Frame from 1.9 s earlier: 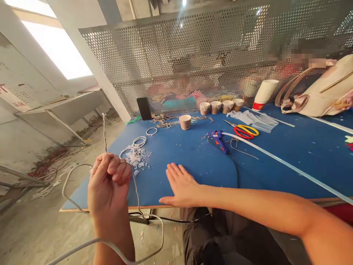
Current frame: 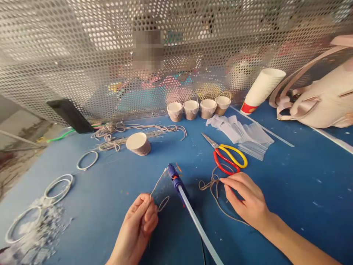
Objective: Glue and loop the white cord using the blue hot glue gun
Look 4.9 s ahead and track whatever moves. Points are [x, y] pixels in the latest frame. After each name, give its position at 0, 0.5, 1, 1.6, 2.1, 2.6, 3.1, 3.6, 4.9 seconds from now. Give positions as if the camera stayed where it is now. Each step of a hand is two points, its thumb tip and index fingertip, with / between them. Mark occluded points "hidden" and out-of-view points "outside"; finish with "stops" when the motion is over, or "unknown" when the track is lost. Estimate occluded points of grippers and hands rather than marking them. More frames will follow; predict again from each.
white cord: [152, 194] [155, 209] outside [145, 254] [131, 234] [141, 231] [156, 240] [159, 240] [145, 233]
left hand: [152, 196]/[148, 204] [153, 215]/[150, 220] outside [146, 264]/outside [131, 237]/[138, 235] [140, 235]/[146, 233] [155, 244]/[161, 248] [158, 246]/[163, 245] [142, 239]/[147, 238]
right hand: [228, 186]/[219, 181] [234, 194]/[226, 193] outside [127, 257]/[147, 261] [146, 218]/[151, 204] [192, 208]/[195, 205] [154, 236]/[156, 232] [164, 222]/[163, 222] [162, 248]/outside

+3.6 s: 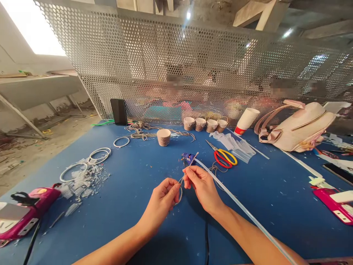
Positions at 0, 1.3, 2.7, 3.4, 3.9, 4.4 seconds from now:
white cord: [180, 183] [172, 178] [167, 173] [169, 173] stops
blue hot glue gun: [191, 160] [191, 160] [197, 174] [194, 178] stops
left hand: [181, 182]/[180, 191] [172, 177]/[170, 185] [167, 170]/[166, 178] [169, 172]/[168, 180] stops
right hand: [186, 169]/[183, 174] [180, 192]/[186, 205] [191, 179]/[192, 186] [190, 182]/[190, 190] stops

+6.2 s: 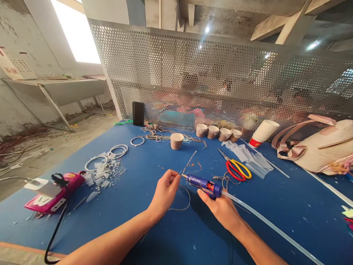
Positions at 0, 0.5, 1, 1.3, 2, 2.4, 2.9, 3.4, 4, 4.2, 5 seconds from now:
blue hot glue gun: [205, 185] [206, 183] [206, 183] [208, 181] [206, 184] [206, 185] [207, 184] [206, 185] [208, 181] [206, 184] [211, 172]
right hand: [200, 189]/[199, 195] [201, 187]/[200, 195] [201, 187]/[198, 192] [203, 185]/[202, 195] [200, 189]/[201, 200] [200, 189]/[201, 199] [201, 188]/[201, 199] [200, 189]/[200, 200] [201, 186]/[199, 193] [200, 189]/[205, 201] [208, 176]/[211, 175]

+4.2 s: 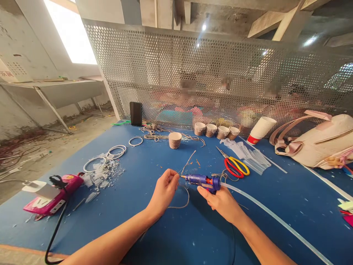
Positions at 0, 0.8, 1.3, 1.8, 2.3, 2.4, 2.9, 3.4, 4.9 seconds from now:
white cord: [180, 176] [182, 177] [186, 183] [186, 181] [186, 180] [187, 180] [187, 181] [180, 210] [151, 200]
blue hot glue gun: [204, 182] [209, 170] stops
left hand: [180, 173]/[178, 181] [183, 176]/[179, 182] [186, 181]/[183, 188] [185, 182]/[184, 190] [186, 179]/[183, 183] [186, 180]/[182, 184] [187, 183]/[183, 186] [171, 213]/[165, 220] [147, 204]/[145, 211]
right hand: [198, 187]/[204, 199] [207, 174]/[210, 172] [189, 184]/[188, 185] [186, 184]/[186, 189] [189, 184]/[191, 187] [191, 184]/[191, 186] [190, 184]/[192, 186] [179, 201]/[179, 200] [170, 218]/[165, 220]

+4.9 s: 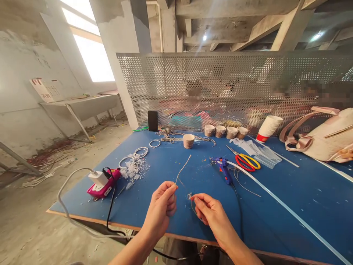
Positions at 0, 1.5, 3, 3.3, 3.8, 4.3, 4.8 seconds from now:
white cord: [178, 184] [184, 202] [184, 205] [186, 206] [189, 213] [178, 203] [188, 204]
left hand: [177, 184]/[174, 191] [176, 192]/[172, 199] [175, 194]/[172, 198] [182, 203]/[181, 207] [196, 228]/[191, 231] [171, 193]/[167, 199] [181, 199]/[180, 203]
right hand: [194, 197]/[189, 202] [209, 228]/[199, 234] [204, 219]/[200, 230] [200, 220]/[192, 226] [179, 189]/[175, 192] [194, 212]/[195, 224] [201, 213]/[195, 217]

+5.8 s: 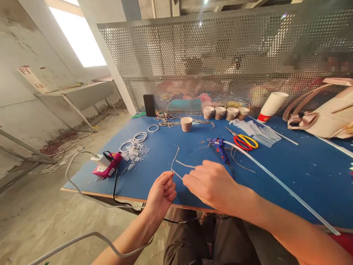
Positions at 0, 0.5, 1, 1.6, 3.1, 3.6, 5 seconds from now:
white cord: [177, 175] [178, 172] [189, 168] [195, 160] [194, 154] [192, 154] hidden
blue hot glue gun: [220, 145] [220, 145] [220, 145] [220, 145] [217, 141] [214, 151] [212, 150]
left hand: [174, 172]/[169, 178] [179, 170]/[177, 175] [189, 166]/[187, 173] [196, 156]/[193, 159] [198, 146]/[193, 151] [195, 146]/[189, 153] unknown
right hand: [191, 180]/[194, 189] [199, 192]/[194, 196] [205, 152]/[200, 153] [208, 140]/[206, 146] [216, 144]/[216, 144] [211, 154]/[209, 156] [211, 152]/[210, 158]

